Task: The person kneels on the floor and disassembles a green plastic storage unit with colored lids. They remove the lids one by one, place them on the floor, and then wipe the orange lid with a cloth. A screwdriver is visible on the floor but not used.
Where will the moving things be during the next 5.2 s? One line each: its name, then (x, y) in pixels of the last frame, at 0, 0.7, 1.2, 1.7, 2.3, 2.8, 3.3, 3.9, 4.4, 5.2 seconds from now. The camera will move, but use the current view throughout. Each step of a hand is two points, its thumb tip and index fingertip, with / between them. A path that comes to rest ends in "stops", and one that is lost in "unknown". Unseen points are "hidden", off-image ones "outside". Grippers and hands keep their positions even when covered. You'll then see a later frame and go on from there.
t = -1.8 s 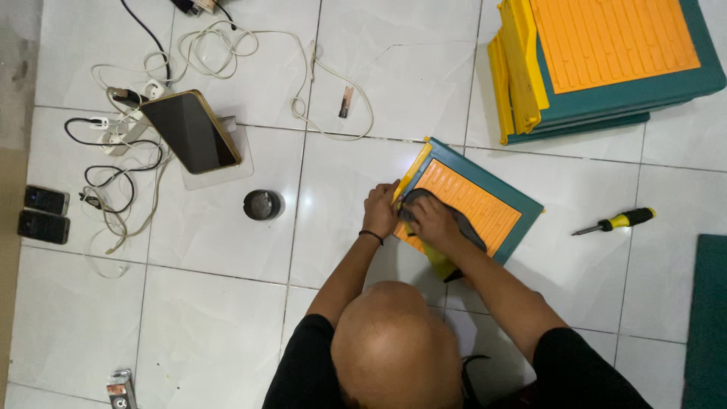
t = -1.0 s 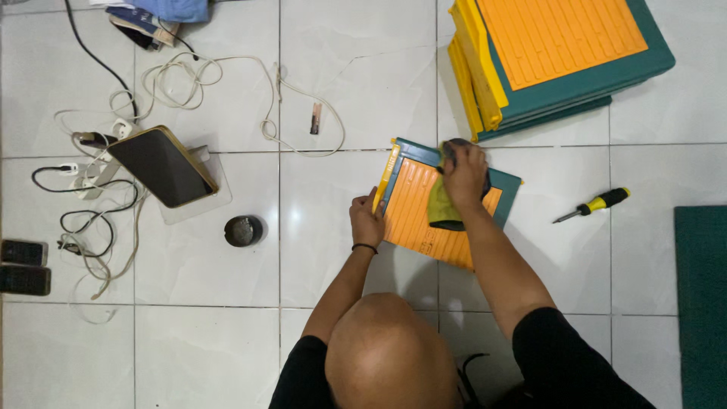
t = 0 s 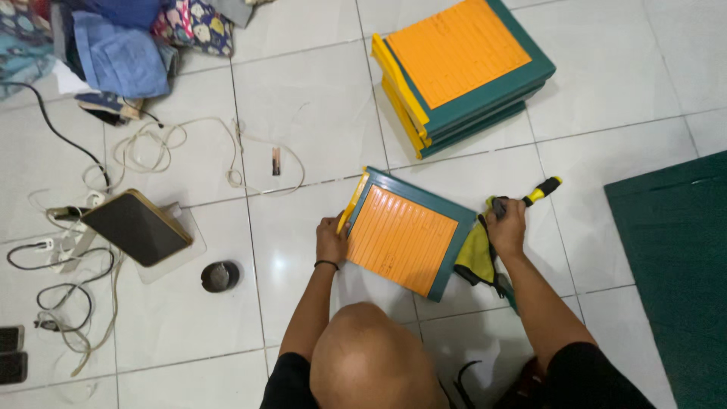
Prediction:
orange and green panel with yellow edge: (406, 235) (385, 197) (385, 197) (385, 197) hidden hidden hidden hidden hidden hidden
orange and green panel with yellow edge: (461, 57) (461, 57) (475, 56) (392, 188) (355, 206) (365, 209) (368, 205) (363, 197) (361, 195) (353, 188)
yellow and gray cloth: (479, 250) (506, 219) (530, 217) (541, 188) (410, 198) (419, 187) (417, 223) (423, 253) (438, 234) (399, 218)
left hand: (346, 224)/(343, 211) (427, 121)/(397, 116) (424, 105)/(421, 108) (319, 238)/(320, 220) (307, 241)/(297, 236) (377, 239)/(353, 202) (377, 241)/(352, 204) (374, 236)/(348, 201) (380, 249)/(345, 199) (374, 244)/(343, 192)
right hand: (489, 212)/(499, 204) (529, 195)/(537, 196) (560, 201)/(566, 200) (571, 171)/(586, 158) (405, 175)/(400, 160) (394, 182)/(393, 173) (396, 196)/(395, 190) (413, 236)/(406, 226) (420, 225)/(412, 213) (377, 229)/(366, 217)

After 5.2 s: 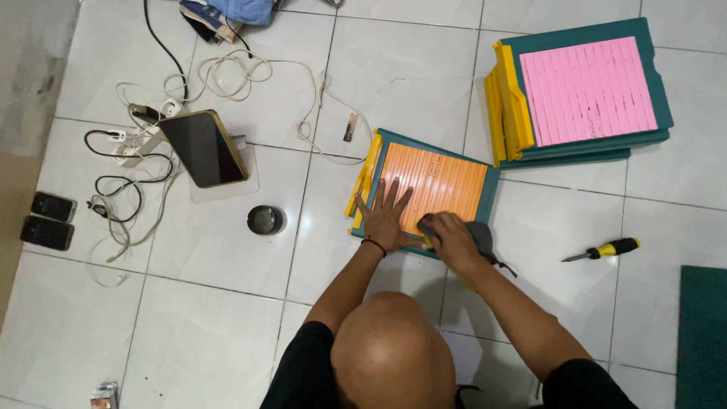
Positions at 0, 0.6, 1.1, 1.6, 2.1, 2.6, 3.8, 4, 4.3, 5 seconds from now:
orange and green panel with yellow edge: (431, 193) (431, 195) (430, 200) (436, 199) (442, 202) (440, 217) (588, 356) stops
yellow and gray cloth: (463, 236) (451, 230) (415, 272) (424, 263) (499, 232) (484, 327) (665, 379) stops
left hand: (425, 250)/(410, 188) (403, 255)/(390, 191) (388, 237)/(387, 191) (387, 239)/(389, 194) (386, 239)/(392, 194) (372, 230)/(387, 197) outside outside outside outside
right hand: (433, 237)/(427, 221) (432, 179)/(425, 170) (420, 243)/(414, 231) (429, 247)/(423, 237) (506, 205)/(508, 188) (473, 305)/(469, 288) outside outside outside outside

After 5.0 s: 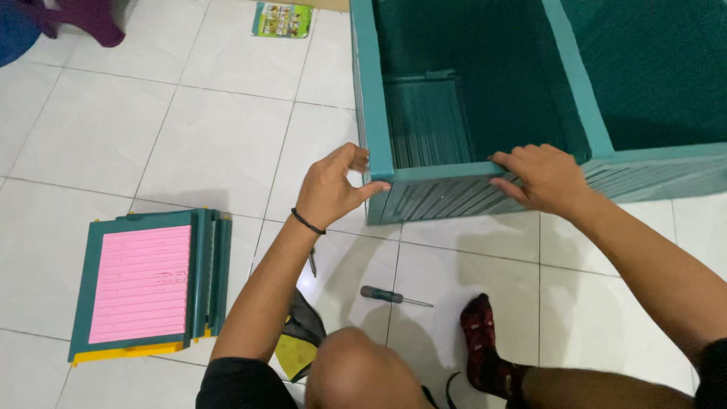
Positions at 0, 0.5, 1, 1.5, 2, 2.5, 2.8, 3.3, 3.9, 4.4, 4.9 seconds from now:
green plastic storage cabinet: (545, 102) (556, 141) (583, 142) (659, 106) (653, 112) (531, 130) (554, 127) (606, 155) (554, 159) (530, 161) (526, 147)
left hand: (389, 187)/(366, 155) (441, 190)/(430, 192) (505, 154)/(495, 156) (529, 207)/(518, 204) (540, 216)/(523, 199) (461, 223)/(423, 216) (469, 207)/(433, 194) (447, 181)/(444, 192) (442, 186)/(436, 188) (439, 187)/(437, 183) (425, 226)/(402, 185)
right hand: (493, 183)/(495, 160) (536, 150)/(538, 159) (529, 151)/(528, 150) (537, 184)/(543, 197) (633, 288)/(634, 276) outside/(573, 387) (596, 386)/(608, 366) (583, 218)/(587, 208) (457, 186)/(468, 194) (462, 186)/(471, 194) (478, 198)/(483, 181)

